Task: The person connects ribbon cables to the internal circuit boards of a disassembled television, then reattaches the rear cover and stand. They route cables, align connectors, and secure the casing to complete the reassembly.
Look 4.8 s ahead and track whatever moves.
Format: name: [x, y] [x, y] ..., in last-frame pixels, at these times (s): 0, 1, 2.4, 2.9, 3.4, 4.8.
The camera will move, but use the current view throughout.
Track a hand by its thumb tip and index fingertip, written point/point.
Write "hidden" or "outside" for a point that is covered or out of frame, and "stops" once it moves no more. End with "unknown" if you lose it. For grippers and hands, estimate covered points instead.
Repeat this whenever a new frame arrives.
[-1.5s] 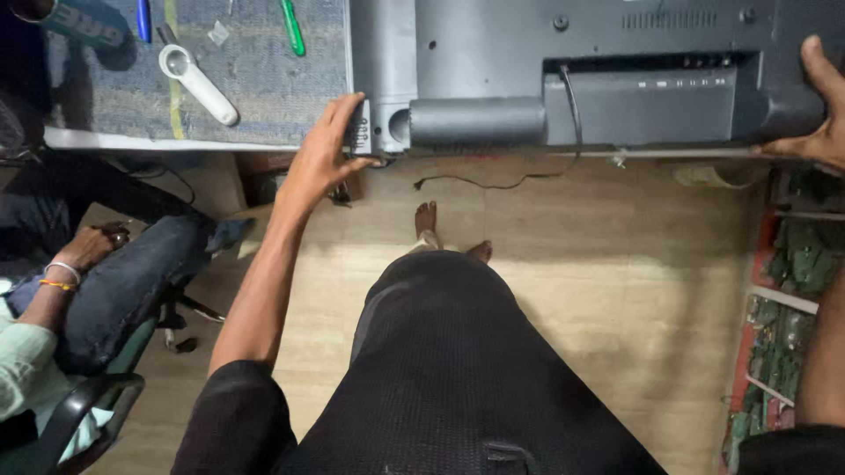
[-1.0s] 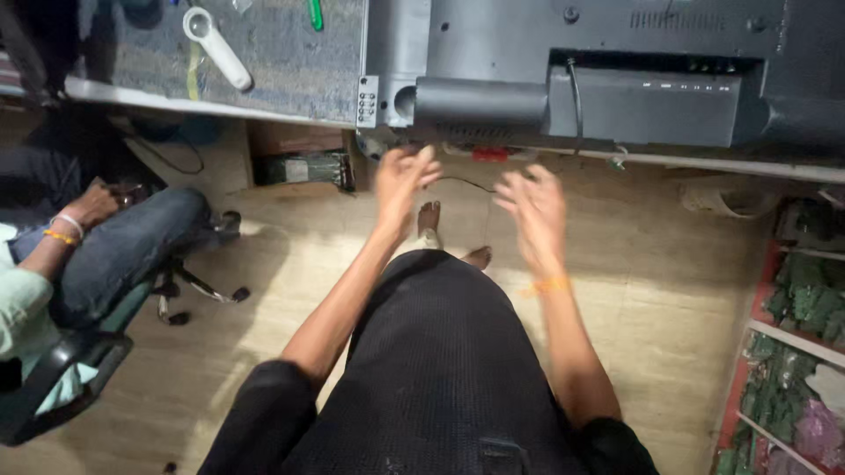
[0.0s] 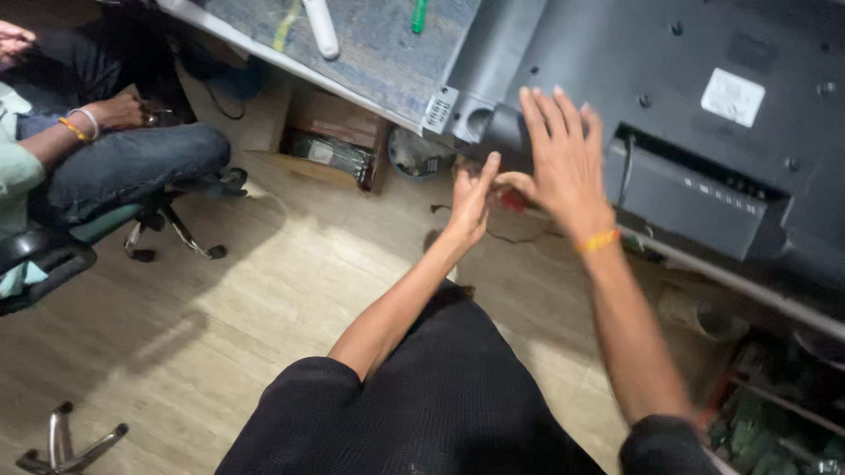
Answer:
left hand: [494, 154]/[489, 154] [507, 141]/[482, 141] [609, 227]/[593, 236] [621, 205]/[606, 224] [718, 276]/[688, 270] [682, 263]/[617, 252]
right hand: [502, 182]/[528, 102] [553, 209]/[571, 162] [687, 258]/[649, 264] [690, 239]/[652, 229] [842, 316]/[807, 319] [801, 320]/outside

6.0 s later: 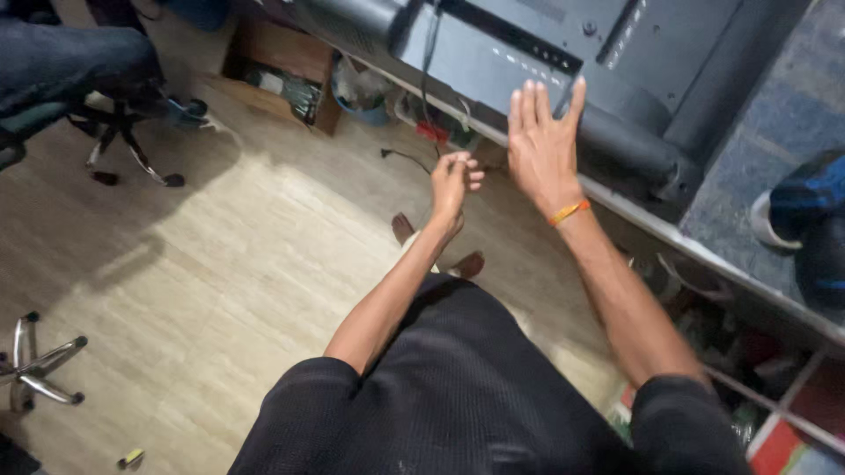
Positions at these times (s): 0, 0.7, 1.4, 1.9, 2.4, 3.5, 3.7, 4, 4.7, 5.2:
left hand: [464, 150]/[470, 148] [457, 108]/[451, 101] [447, 121]/[446, 106] [450, 132]/[452, 123] [455, 124]/[456, 124] [461, 123]/[463, 121] [459, 127]/[459, 124] [439, 127]/[441, 119] stops
right hand: [519, 133]/[522, 91] [509, 132]/[521, 88] [465, 119]/[468, 104] [475, 135]/[475, 128] [481, 131]/[478, 134] [471, 132]/[484, 128] [467, 139]/[473, 132] stops

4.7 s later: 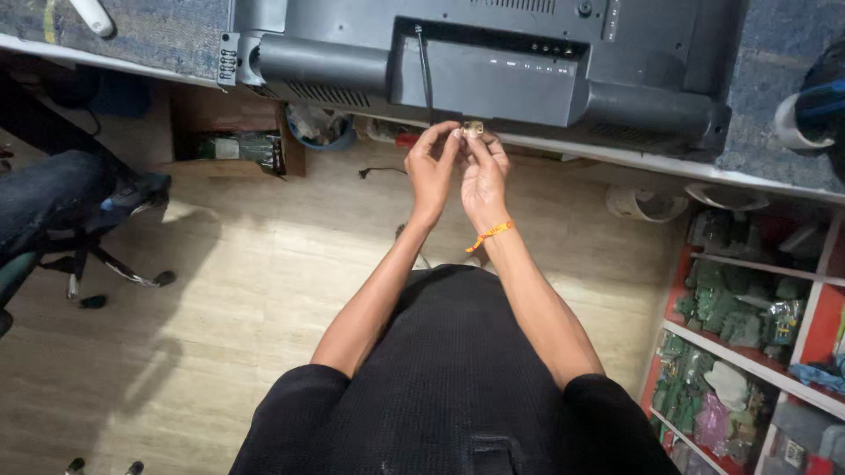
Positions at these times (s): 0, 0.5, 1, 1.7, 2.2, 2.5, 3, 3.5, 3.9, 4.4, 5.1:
left hand: [455, 132]/[454, 125] [456, 134]/[456, 127] [460, 136]/[457, 128] [459, 137]/[458, 129] [463, 135]/[461, 127] [463, 131]/[458, 124] [473, 129]/[477, 95] [470, 132]/[475, 99] [443, 147]/[443, 131] [459, 140]/[459, 136] [456, 139]/[461, 132]
right hand: [473, 135]/[476, 131] [476, 135]/[475, 131] [474, 134]/[474, 135] [474, 137]/[479, 137] [478, 136]/[481, 134] [477, 131]/[481, 132] [487, 132]/[485, 131] [488, 134]/[495, 125] [472, 140]/[479, 135] [483, 133]/[491, 134] [482, 138]/[491, 130]

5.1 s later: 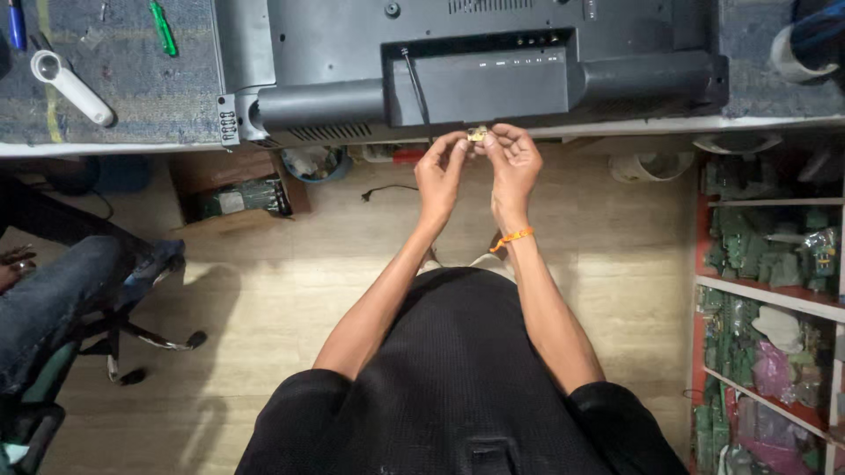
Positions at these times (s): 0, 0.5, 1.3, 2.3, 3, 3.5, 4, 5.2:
left hand: [464, 142]/[466, 134] [469, 144]/[467, 141] [470, 145]/[472, 141] [467, 138]/[465, 136] [467, 135]/[468, 106] [466, 131]/[468, 107] [470, 132]/[470, 107] [505, 74]/[504, 51]
right hand: [488, 135]/[496, 126] [487, 134]/[498, 129] [482, 135]/[504, 126] [483, 135]/[489, 133] [479, 132]/[488, 129] [498, 183]/[499, 178] [503, 222]/[501, 217] [681, 72]/[679, 60]

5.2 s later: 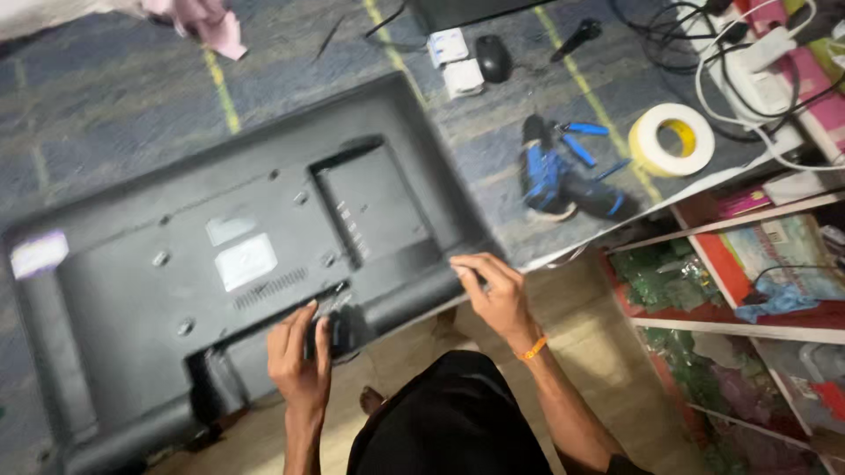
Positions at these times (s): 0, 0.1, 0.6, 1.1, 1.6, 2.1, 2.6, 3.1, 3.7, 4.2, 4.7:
thin wire strand: hidden hidden [452, 246] [436, 241] [419, 234] [441, 267] [479, 249] [450, 247] hidden hidden hidden
left hand: [323, 318]/[313, 304] [350, 299]/[341, 284] [418, 275]/[398, 247] [425, 276]/[402, 246] [345, 243]/[319, 217] [347, 245]/[321, 222] [457, 273]/[411, 231] [446, 264]/[403, 233] [428, 262]/[396, 238] [421, 263]/[394, 245] [418, 256]/[395, 242]
right hand: [463, 267]/[457, 260] [466, 251]/[460, 244] [457, 222]/[449, 214] [432, 241]/[425, 231] [448, 232]/[445, 228] [494, 211]/[484, 253] [519, 199]/[501, 228] [447, 228]/[453, 232] [523, 134]/[524, 129] [535, 52]/[525, 39] [559, 28]/[560, 19]

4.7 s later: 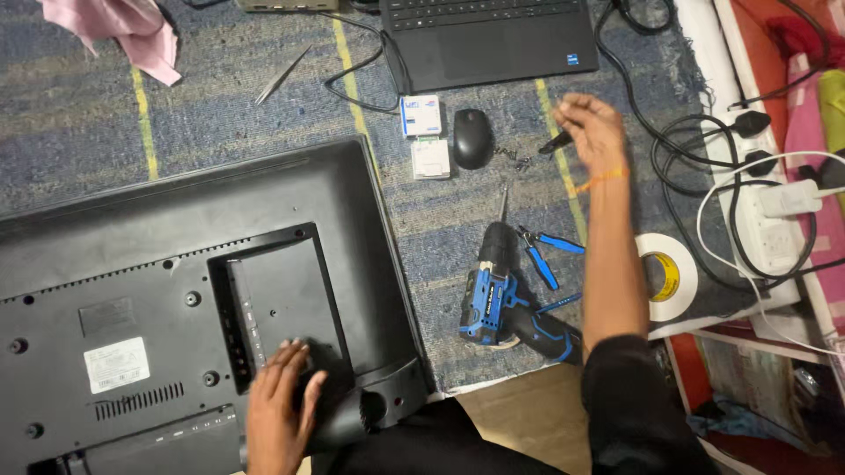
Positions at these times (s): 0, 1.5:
bunch of small black screws: [511, 157] [349, 236]
left hand: [321, 372]/[303, 346] [286, 236]/[343, 197]
right hand: [558, 107]/[562, 96] [379, 222]/[368, 212]

